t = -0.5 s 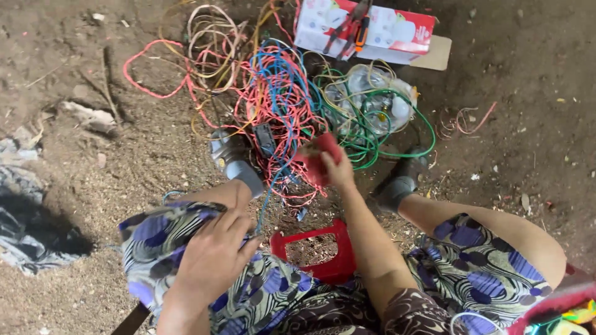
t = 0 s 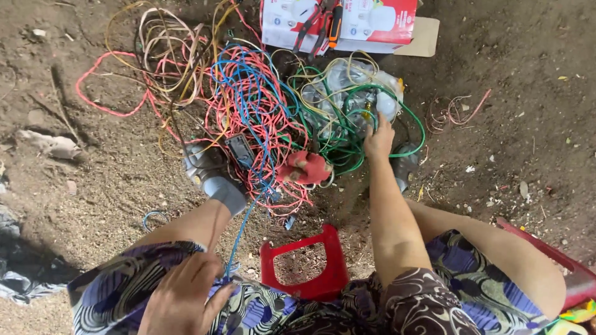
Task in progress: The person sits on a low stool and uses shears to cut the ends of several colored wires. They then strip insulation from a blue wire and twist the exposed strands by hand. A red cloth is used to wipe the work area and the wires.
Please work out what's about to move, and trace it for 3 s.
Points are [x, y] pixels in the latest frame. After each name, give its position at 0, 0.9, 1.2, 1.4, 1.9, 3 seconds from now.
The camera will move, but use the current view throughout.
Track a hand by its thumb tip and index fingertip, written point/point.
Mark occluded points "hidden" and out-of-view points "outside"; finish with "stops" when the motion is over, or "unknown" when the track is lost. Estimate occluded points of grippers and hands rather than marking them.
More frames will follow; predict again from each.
left hand: [234, 289]/[218, 275] [231, 257]/[228, 261] [236, 253]/[235, 258] [237, 252]/[234, 260] [240, 255]/[234, 260] [243, 246]/[239, 254]
right hand: [371, 124]/[380, 113] [368, 101]/[363, 85] [356, 100]/[350, 98] [365, 99]/[360, 89] [357, 98]/[351, 92] [362, 88]/[360, 85]

